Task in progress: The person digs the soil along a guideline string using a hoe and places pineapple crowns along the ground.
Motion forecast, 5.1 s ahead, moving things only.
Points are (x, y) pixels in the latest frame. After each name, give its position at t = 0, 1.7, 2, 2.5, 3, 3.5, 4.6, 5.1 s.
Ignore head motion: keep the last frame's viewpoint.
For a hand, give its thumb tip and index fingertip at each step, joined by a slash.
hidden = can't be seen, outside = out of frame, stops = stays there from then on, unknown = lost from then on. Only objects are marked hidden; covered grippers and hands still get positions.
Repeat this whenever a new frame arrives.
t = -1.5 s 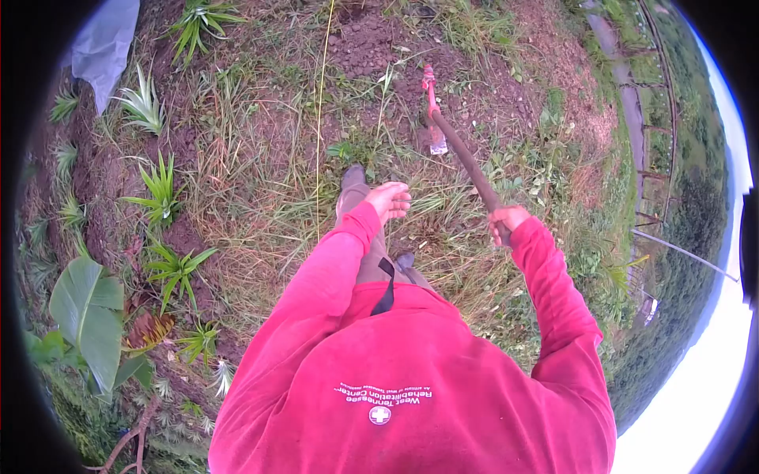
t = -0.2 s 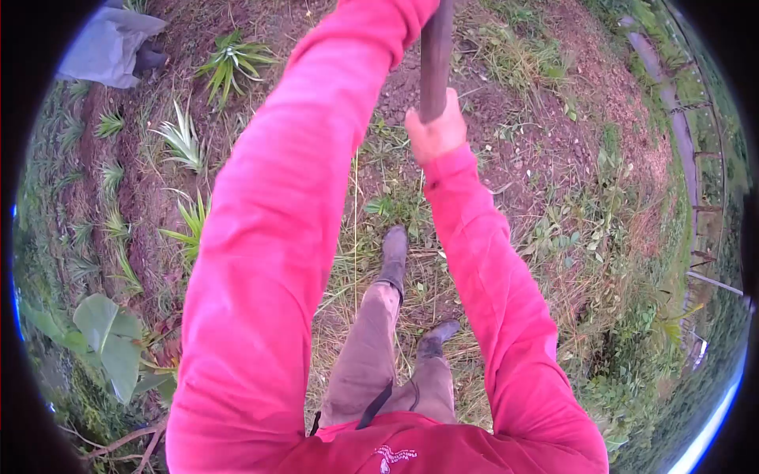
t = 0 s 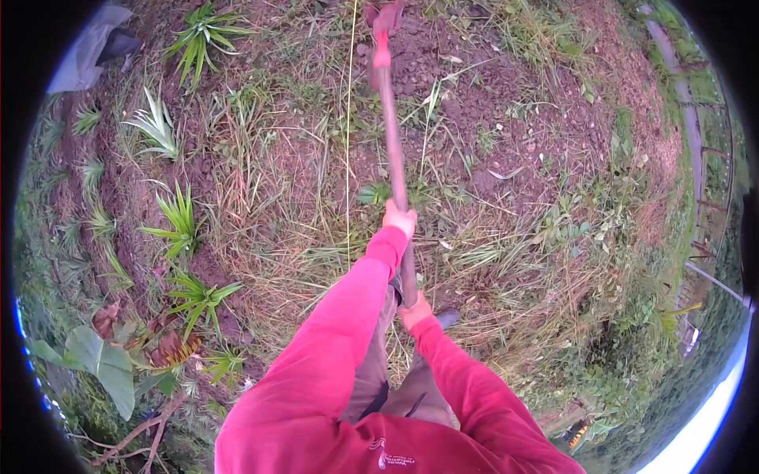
wooden-handled hoe with red head: (394, 148) (448, 88) (390, 177) (395, 162) (415, 156) (394, 139) (386, 199) outside
left hand: (421, 189)/(403, 176) (481, 15)/outside (408, 214)/(398, 212) (409, 190)/(404, 191) (440, 221)/(426, 203) (408, 168)/(397, 162) (406, 248)/(397, 239) outside
right hand: (408, 288)/(416, 273) (415, 203)/(425, 186) (397, 329)/(401, 323) (410, 325)/(414, 318) (420, 357)/(429, 346) (404, 297)/(408, 286) (398, 375)/(407, 367) (420, 446)/(431, 439)

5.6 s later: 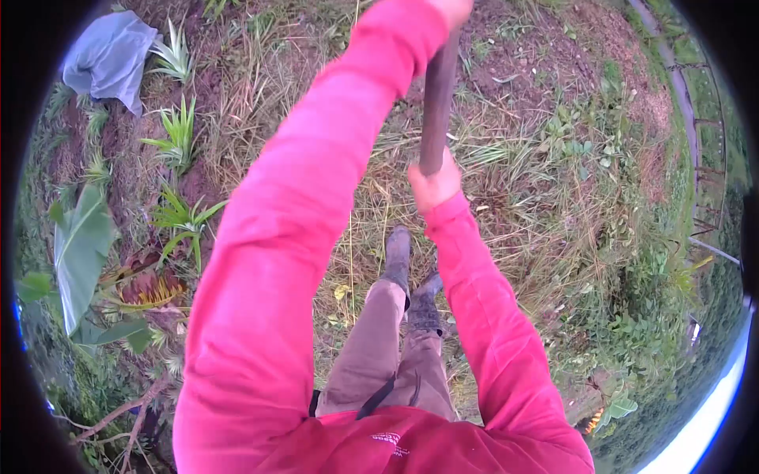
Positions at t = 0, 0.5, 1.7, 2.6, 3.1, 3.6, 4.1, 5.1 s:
wooden-handled hoe with red head: (444, 59) (395, 126) (420, 104) (389, 168) (414, 156) (391, 166) (405, 184) (406, 198)
left hand: (444, 55)/(423, 40) (414, 152)/(412, 155) (445, 47)/(428, 34) (404, 198)/(399, 197) (433, 209)/(420, 193) (404, 193)/(396, 188) (424, 236)/(413, 224) (418, 242)/(409, 233)
right hand: (413, 202)/(421, 187) (404, 266)/(413, 265) (409, 187)/(419, 175) (398, 316)/(409, 306) (413, 331)/(420, 321) (404, 297)/(409, 287) (416, 347)/(422, 337) (404, 354)/(412, 346)

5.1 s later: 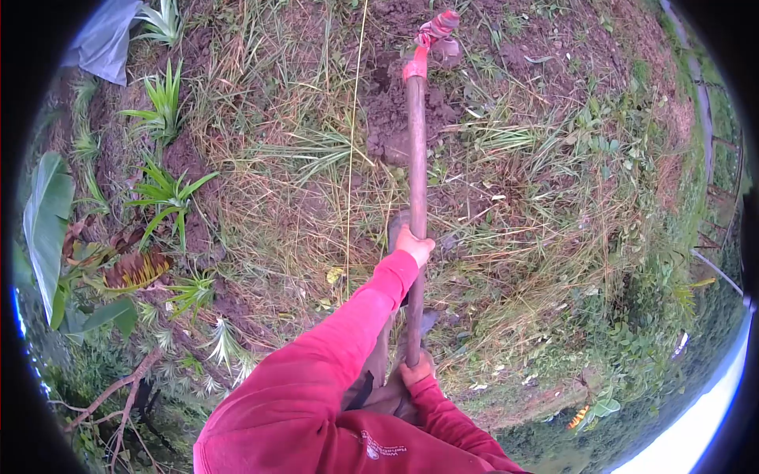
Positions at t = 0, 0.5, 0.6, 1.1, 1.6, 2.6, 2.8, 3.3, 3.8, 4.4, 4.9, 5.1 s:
wooden-handled hoe with red head: (417, 184) (488, 353) (488, 450) (390, 276) (373, 306) (383, 288) (384, 285) (377, 288) (372, 298) (370, 286) stops
left hand: (428, 238)/(418, 225) (497, 405)/(487, 378) outside/(518, 473) (404, 305)/(395, 288) (394, 304)/(392, 305) unknown
right hand: (403, 362)/(411, 353) (425, 407)/(435, 398) (426, 425)/(438, 416) (386, 370)/(394, 359) (369, 411)/(378, 405) unknown

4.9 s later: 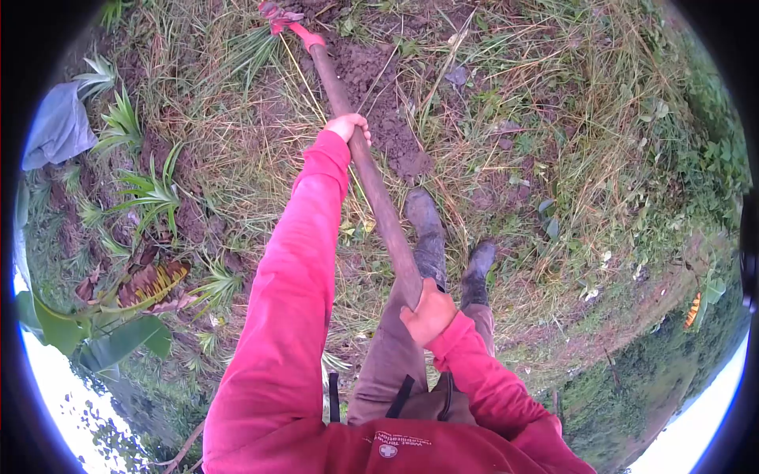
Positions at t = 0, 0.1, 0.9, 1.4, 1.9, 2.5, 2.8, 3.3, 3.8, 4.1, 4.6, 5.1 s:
wooden-handled hoe with red head: (340, 109) (359, 132) outside (411, 260) (417, 270) outside (384, 282) (414, 265) (399, 280) (371, 275) (414, 250) (402, 250)
left hand: (366, 124)/(366, 126) (385, 154)/(379, 149) unknown
right hand: (411, 306)/(427, 288) (430, 305)/(442, 290) (418, 394)/(434, 375) (445, 379)/(456, 365) (452, 380)/(461, 370) (455, 395)/(466, 388) (445, 334)/(451, 324) (448, 387)/(459, 375) (456, 365)/(462, 356) (448, 343)/(455, 332) (442, 376)/(450, 365) (440, 363)/(450, 354)

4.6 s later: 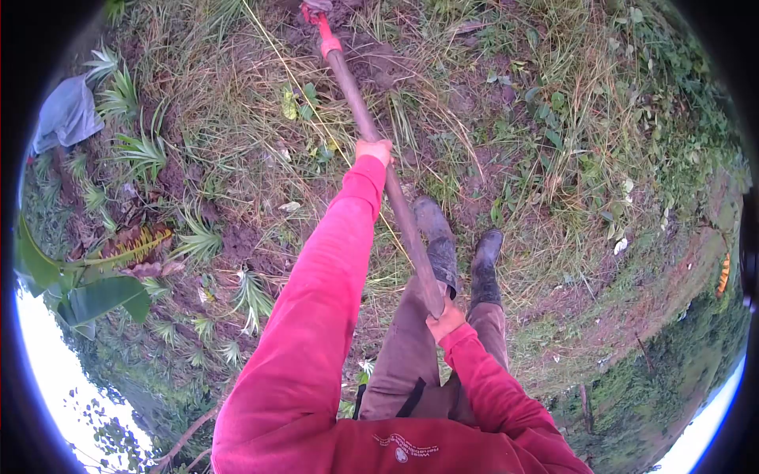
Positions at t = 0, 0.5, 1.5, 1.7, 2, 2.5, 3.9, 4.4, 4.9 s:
wooden-handled hoe with red head: (363, 121) (353, 130) (395, 246) (364, 405) (340, 460) (434, 268) (431, 249) (432, 280) (384, 287)
left hand: (388, 144)/(380, 145) (372, 141)/(370, 140) (433, 272)/(427, 265) (442, 420)/(422, 409) outside (450, 267)/(448, 267) (447, 260)/(441, 258) (457, 303)/(449, 294) (434, 318)/(418, 308)
right hand: (430, 315)/(442, 299) (428, 299)/(441, 285) (471, 349)/(481, 337) (480, 377)/(490, 366) (453, 378)/(462, 365) (475, 388)/(488, 373) (479, 363)/(485, 353) (486, 382)/(492, 372) (472, 336)/(478, 325)

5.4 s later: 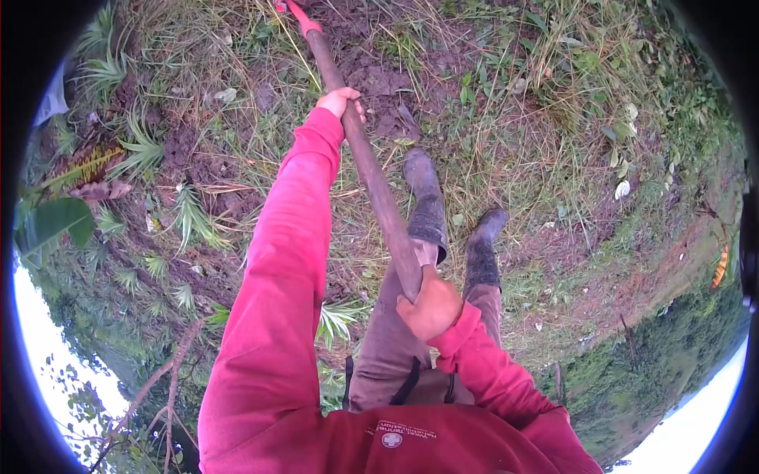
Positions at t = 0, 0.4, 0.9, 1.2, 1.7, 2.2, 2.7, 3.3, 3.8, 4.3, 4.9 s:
wooden-handled hoe with red head: (334, 83) (359, 150) (355, 139) (353, 117) (381, 254) (395, 269) (406, 281) (442, 285) (436, 378) (424, 292) (437, 270)
left hand: (357, 94)/(356, 98) (402, 185)/(391, 177) (384, 164)/(376, 159) (380, 139)/(373, 135) (425, 280)/(418, 273) unknown
right hand: (410, 303)/(428, 282) (450, 314)/(458, 303) (433, 323)/(446, 309) (436, 286)/(447, 273) (464, 342)/(474, 331) unknown

